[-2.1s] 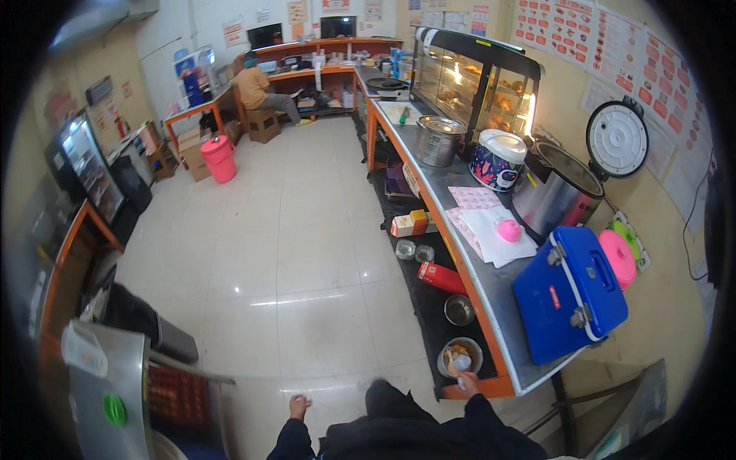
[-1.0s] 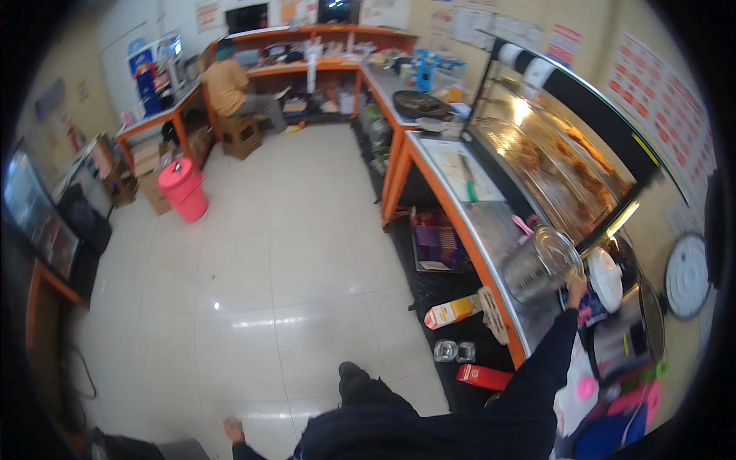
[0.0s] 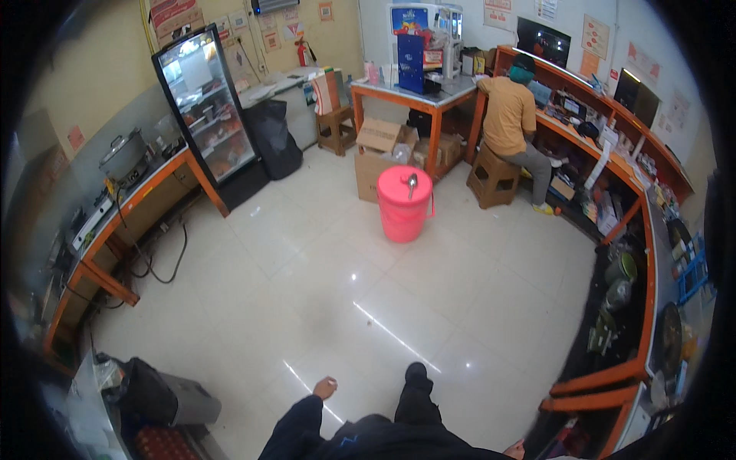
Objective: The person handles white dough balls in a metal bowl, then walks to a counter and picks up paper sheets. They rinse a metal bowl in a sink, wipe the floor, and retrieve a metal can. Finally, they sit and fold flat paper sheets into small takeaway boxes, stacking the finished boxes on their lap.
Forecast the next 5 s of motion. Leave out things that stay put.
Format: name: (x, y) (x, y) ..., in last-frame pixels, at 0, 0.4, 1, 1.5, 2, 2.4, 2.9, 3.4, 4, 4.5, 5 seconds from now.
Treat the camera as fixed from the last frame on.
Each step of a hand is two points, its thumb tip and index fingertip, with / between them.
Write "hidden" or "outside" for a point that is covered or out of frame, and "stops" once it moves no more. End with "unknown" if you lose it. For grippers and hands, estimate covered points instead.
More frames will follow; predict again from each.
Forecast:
silver metal can: hidden hidden hidden hidden hidden hidden hidden (401, 81) (398, 76) (395, 65) (384, 60)
left hand: (337, 384)/(334, 382) (338, 357)/(336, 358) (304, 264)/(303, 268) (306, 209)/(305, 212) (291, 184)/(292, 187) (293, 148)/(292, 150) (300, 134)/(301, 136) (369, 80)/(371, 79) (396, 82)/(398, 80) (395, 86)/(397, 87) (378, 101)/(380, 100)
right hand: (517, 440)/(507, 452) (481, 290)/(490, 280) (403, 171)/(412, 164) (400, 149)/(406, 150) (343, 125)/(341, 128) (338, 108)/(337, 110) (344, 78)/(345, 79) (397, 81)/(409, 77) (391, 80)/(405, 75) (393, 65)/(401, 66) (381, 59)/(384, 59)

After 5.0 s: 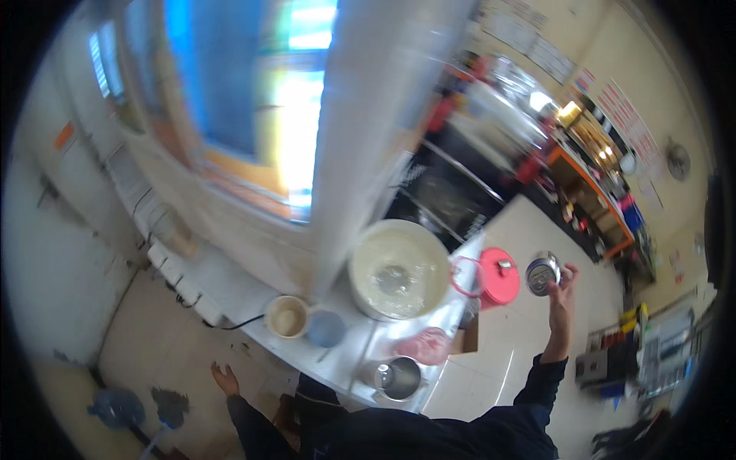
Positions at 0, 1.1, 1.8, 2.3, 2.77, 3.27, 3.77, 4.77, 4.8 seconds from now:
silver metal can: (543, 274) (589, 374) (623, 332) (633, 320) (628, 277) (617, 250) (599, 214) (574, 160) (573, 159)
left hand: (226, 364)/(213, 360) (535, 389)/(541, 364) (614, 332)/(605, 340) (624, 325)/(616, 325) (624, 279)/(617, 281) (609, 255)/(604, 251) (588, 218)/(583, 216) (562, 167)/(561, 167) (562, 165)/(560, 165)
right hand: (546, 282)/(565, 262) (588, 377)/(584, 371) (612, 346)/(617, 340) (621, 334)/(624, 328) (622, 290)/(624, 286) (613, 258)/(613, 257) (600, 212)/(600, 211) (576, 165)/(576, 164) (575, 163)/(576, 163)

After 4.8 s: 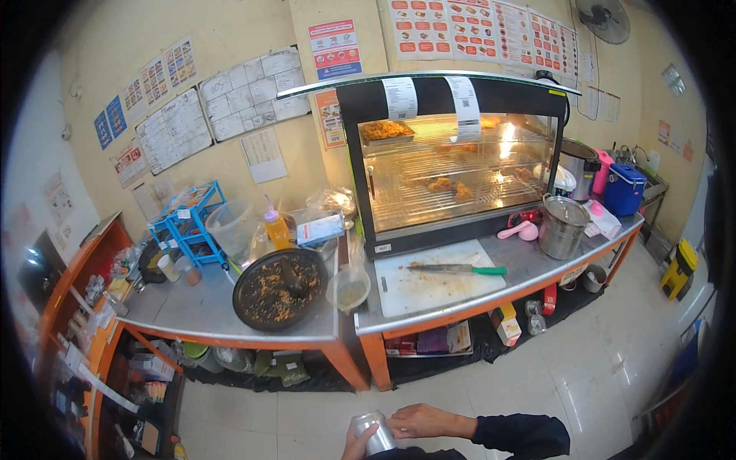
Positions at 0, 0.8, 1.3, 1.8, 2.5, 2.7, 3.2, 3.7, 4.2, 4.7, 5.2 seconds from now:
silver metal can: (374, 434) (219, 288) (226, 280) (226, 280) (226, 280) hidden hidden hidden hidden hidden hidden
left hand: (371, 422)/(371, 416) (221, 303)/(210, 305) (231, 375)/(215, 378) (354, 434)/(344, 435) unknown
right hand: (394, 433)/(397, 427) (413, 372)/(419, 377) (438, 365)/(432, 355) (477, 365)/(475, 369) outside outside unknown

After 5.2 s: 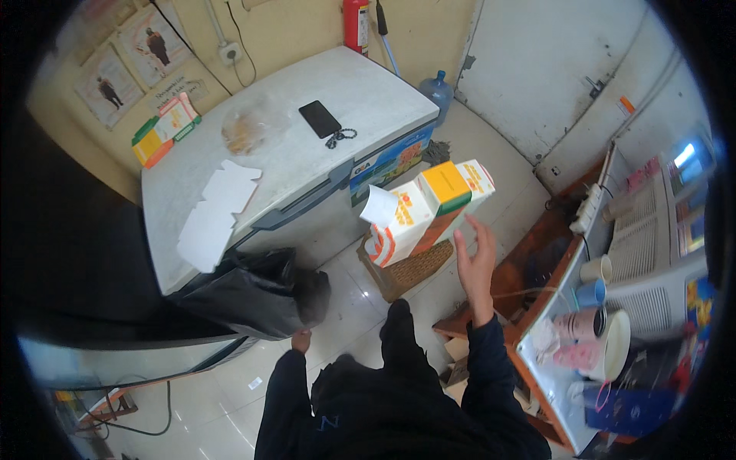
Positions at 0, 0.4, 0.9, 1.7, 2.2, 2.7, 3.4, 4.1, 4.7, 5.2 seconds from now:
tall stack of nested takeaway boxes: (428, 213) (433, 225) (438, 230) (465, 240) (484, 255) (508, 143) (382, 43) (382, 47) (352, 64) (352, 64)
left hand: (311, 331)/(309, 329) (365, 273)/(365, 278) (372, 264)/(377, 275) (408, 243)/(404, 244) (417, 253)/(418, 260) (396, 109)/(410, 116) (326, 209)/(322, 202) (369, 293)/(371, 292) (378, 339)/(380, 336) (384, 302)/(385, 301)
right hand: (458, 234)/(470, 217) (428, 199)/(456, 171) (436, 207)/(467, 178) (491, 190)/(512, 190) (520, 255)/(535, 238) (571, 110)/(586, 79) outside outside (421, 256)/(420, 227) (414, 239)/(408, 225)

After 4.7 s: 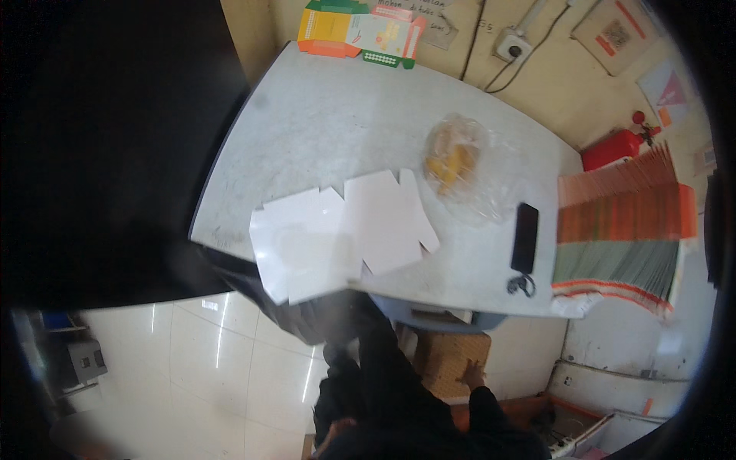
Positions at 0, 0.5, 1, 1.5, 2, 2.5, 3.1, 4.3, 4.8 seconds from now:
printed foldable takeaway box sheet: (361, 32) (361, 32) (361, 32) (361, 32) (361, 32) (356, 39) (303, 417) (388, 422) (407, 444)
left hand: (358, 421)/(360, 420) (386, 389)/(387, 388) (421, 365)/(420, 361) (366, 350)/(361, 346) (334, 368)/(330, 366) (330, 376)/(321, 374) outside (350, 438)/(349, 433) (391, 432)/(392, 436)
right hand: (446, 382)/(468, 357) (452, 353)/(459, 335) (417, 308)/(412, 302) (170, 325)/(178, 257) (411, 40)/(436, 44) (396, 43)/(398, 46) outside (376, 424)/(374, 425) (405, 427)/(406, 430)

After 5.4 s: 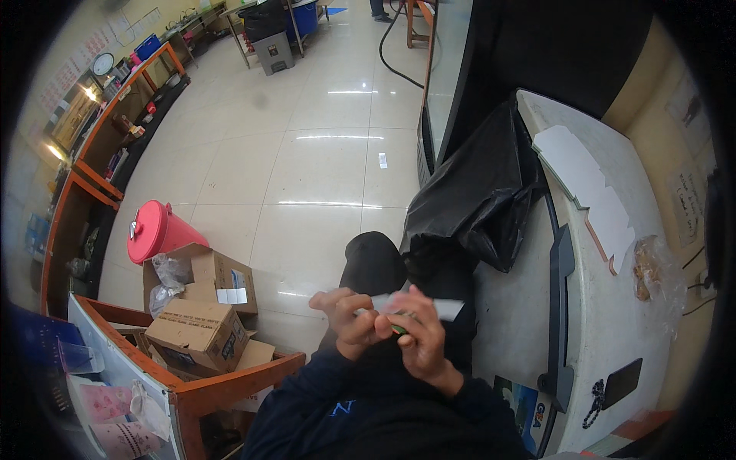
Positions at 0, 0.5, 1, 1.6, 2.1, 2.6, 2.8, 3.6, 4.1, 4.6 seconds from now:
printed foldable takeaway box sheet: (405, 313) (403, 331) (400, 300) (399, 292) (386, 266) (428, 281) (399, 253) (407, 284) (377, 256) (408, 269)
left hand: (392, 311)/(376, 314) (411, 309)/(413, 313) (400, 289)/(393, 286) (403, 294)/(401, 287) (392, 274)/(389, 263) (404, 293)/(395, 271) (375, 266)/(377, 258) (389, 285)/(401, 285) (364, 279)/(360, 260) (378, 272)/(383, 263)
right hand: (396, 326)/(392, 315) (424, 271)/(435, 257) (430, 314)/(429, 311) (425, 290)/(429, 286) (389, 290)/(402, 258) (447, 250)/(457, 228) (386, 306)/(421, 252) (433, 314)/(432, 310) (433, 293)/(436, 282) (454, 257)/(483, 233)

